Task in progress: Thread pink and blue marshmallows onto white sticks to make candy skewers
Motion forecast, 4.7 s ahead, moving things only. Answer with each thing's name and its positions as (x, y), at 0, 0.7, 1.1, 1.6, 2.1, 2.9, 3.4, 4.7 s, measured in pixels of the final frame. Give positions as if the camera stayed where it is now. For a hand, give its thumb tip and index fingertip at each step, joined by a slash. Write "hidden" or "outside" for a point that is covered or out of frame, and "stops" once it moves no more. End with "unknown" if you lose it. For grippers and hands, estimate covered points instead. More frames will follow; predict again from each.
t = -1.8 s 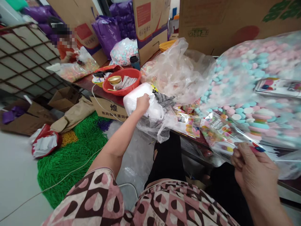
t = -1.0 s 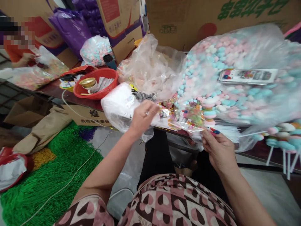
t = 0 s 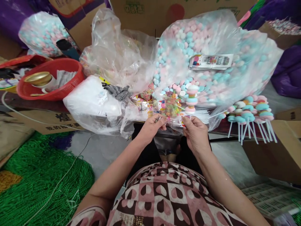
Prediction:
pink and blue marshmallow skewer: (191, 100) (200, 102) (203, 129) (200, 134) (195, 134) (189, 137) (185, 127) (177, 125)
clear printed candy wrapper: (170, 116) (171, 111) (170, 112) (173, 116) (171, 117) (172, 118) (174, 112) (164, 109)
left hand: (167, 117)/(166, 122) (161, 113)/(160, 119) (162, 113)/(161, 119) (166, 117)/(163, 122) (164, 117)/(162, 122) (170, 120)/(167, 124) (171, 118)/(178, 92) (176, 107)/(181, 115)
right hand: (183, 116)/(186, 122) (200, 121)/(195, 121) (213, 145)/(207, 147) (218, 146)/(213, 141) (215, 144)/(211, 142) (207, 144)/(203, 145) (194, 141)/(190, 140) (189, 141)/(184, 141)

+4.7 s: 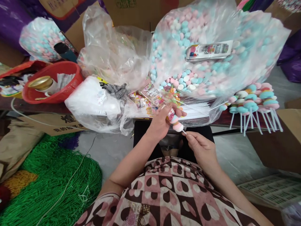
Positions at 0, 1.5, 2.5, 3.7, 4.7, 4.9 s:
pink and blue marshmallow skewer: (174, 119) (171, 121) (170, 121) (170, 124) stops
clear printed candy wrapper: (160, 104) (158, 108) (158, 108) (157, 108) (155, 105) (152, 103)
left hand: (171, 101)/(177, 109) (163, 104)/(169, 106) (169, 108)/(167, 109) (175, 115)/(178, 120) (161, 99)/(167, 100) (156, 98)/(163, 98)
right hand: (187, 135)/(183, 135) (182, 134)/(179, 137) (183, 134)/(179, 133) (179, 135)/(175, 138) (184, 139)/(180, 145) (182, 140)/(178, 142)

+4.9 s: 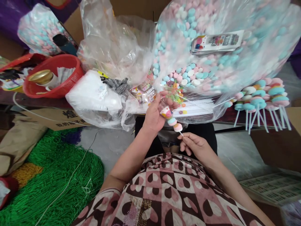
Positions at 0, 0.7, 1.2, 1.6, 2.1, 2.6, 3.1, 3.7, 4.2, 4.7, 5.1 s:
pink and blue marshmallow skewer: (172, 121) (182, 96) (190, 96) (191, 95) (192, 123) (193, 125) (194, 122) (192, 124) (186, 125) (184, 120) (182, 119)
clear printed candy wrapper: (154, 98) (166, 101) (168, 107) (168, 107) (167, 101) (168, 103) (169, 103) (168, 104) (165, 106) (164, 100) (167, 102)
left hand: (159, 92)/(166, 93) (170, 103)/(180, 101) (174, 108)/(173, 110) (167, 104)/(171, 109) (153, 92)/(157, 89) (159, 90)/(162, 90) (159, 92)/(162, 96) (161, 93)/(163, 95) (170, 94)/(173, 102) (172, 96)/(177, 95) (177, 99)/(179, 101)
right hand: (184, 137)/(180, 139) (179, 121)/(175, 123) (185, 119)/(182, 121) (185, 119)/(182, 121) (202, 146)/(195, 148) (210, 146)/(203, 145) (210, 145)/(203, 143) (210, 145)/(204, 142) (201, 143)/(195, 141) (195, 136)/(191, 133) (193, 134)/(189, 136)

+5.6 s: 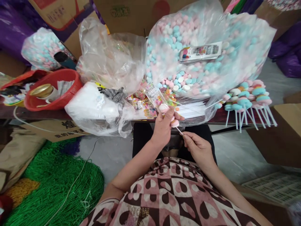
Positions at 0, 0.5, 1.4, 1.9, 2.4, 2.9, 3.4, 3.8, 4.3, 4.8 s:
pink and blue marshmallow skewer: (169, 116) (171, 119) (168, 120) (168, 123) (165, 117) (164, 114) (172, 111) (164, 116) (163, 118) (165, 112)
clear printed candy wrapper: (158, 102) (161, 106) (157, 109) (159, 112) (157, 109) (157, 107) (168, 105) (158, 110) (158, 111) (161, 107)
left hand: (174, 107)/(175, 109) (168, 99)/(169, 100) (167, 102)/(167, 99) (165, 101)/(167, 103) (165, 102)/(166, 108) (169, 104)/(169, 107) (172, 113)/(176, 109) (169, 106)/(168, 114) (158, 103)/(165, 100) (170, 110)/(175, 113)
right hand: (184, 136)/(180, 134) (188, 137)/(184, 135) (186, 137)/(181, 134) (185, 139)/(182, 144) (183, 137)/(182, 135) (182, 135)/(178, 131) (184, 133)/(180, 137) (184, 137)/(180, 135) (178, 138)/(174, 142) (176, 135)/(172, 139)

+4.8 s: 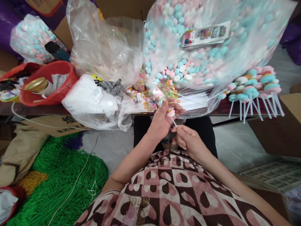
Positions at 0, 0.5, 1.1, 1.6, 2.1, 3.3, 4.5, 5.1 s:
pink and blue marshmallow skewer: (165, 104) (172, 99) (178, 105) (180, 107) (181, 106) (181, 109) (182, 109) (187, 111)
clear printed candy wrapper: (160, 97) (172, 94) (179, 101) (182, 104) (182, 102) (181, 105) (182, 106) (189, 107)
left hand: (170, 100)/(176, 104) (180, 115)/(177, 115) (181, 118)/(179, 118) (180, 117)/(179, 117) (184, 116)/(183, 119) (179, 120)/(182, 117) (182, 118)/(180, 116) (182, 121)/(181, 116)
right hand: (176, 127)/(173, 132) (189, 116)/(186, 113) (184, 114)/(180, 113) (185, 118)/(181, 119) (188, 116)/(184, 113) (183, 123)/(181, 122) (184, 120)/(183, 120) (188, 122)/(184, 123)

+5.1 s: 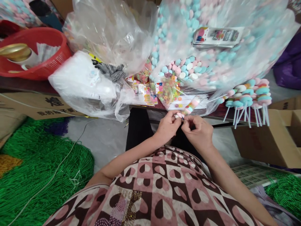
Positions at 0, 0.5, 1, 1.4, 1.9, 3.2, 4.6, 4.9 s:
pink and blue marshmallow skewer: (188, 109) (184, 110) (180, 105) (185, 107) (184, 109) (180, 108) (179, 108) (182, 107)
clear printed candy wrapper: (190, 106) (185, 106) (182, 100) (187, 102) (186, 105) (181, 104) (180, 105) (183, 103)
left hand: (181, 119)/(181, 114) (182, 113)/(184, 121) (182, 117)/(182, 116) (183, 118)/(183, 117) (180, 117)/(181, 117) (181, 117)/(180, 117) (179, 116)/(178, 113) (181, 117)/(179, 113)
right hand: (187, 121)/(183, 121) (187, 120)/(185, 119) (185, 117)/(181, 117) (185, 119)/(185, 120) (187, 117)/(186, 116) (186, 116)/(184, 114) (182, 122)/(180, 122) (185, 115)/(181, 114)

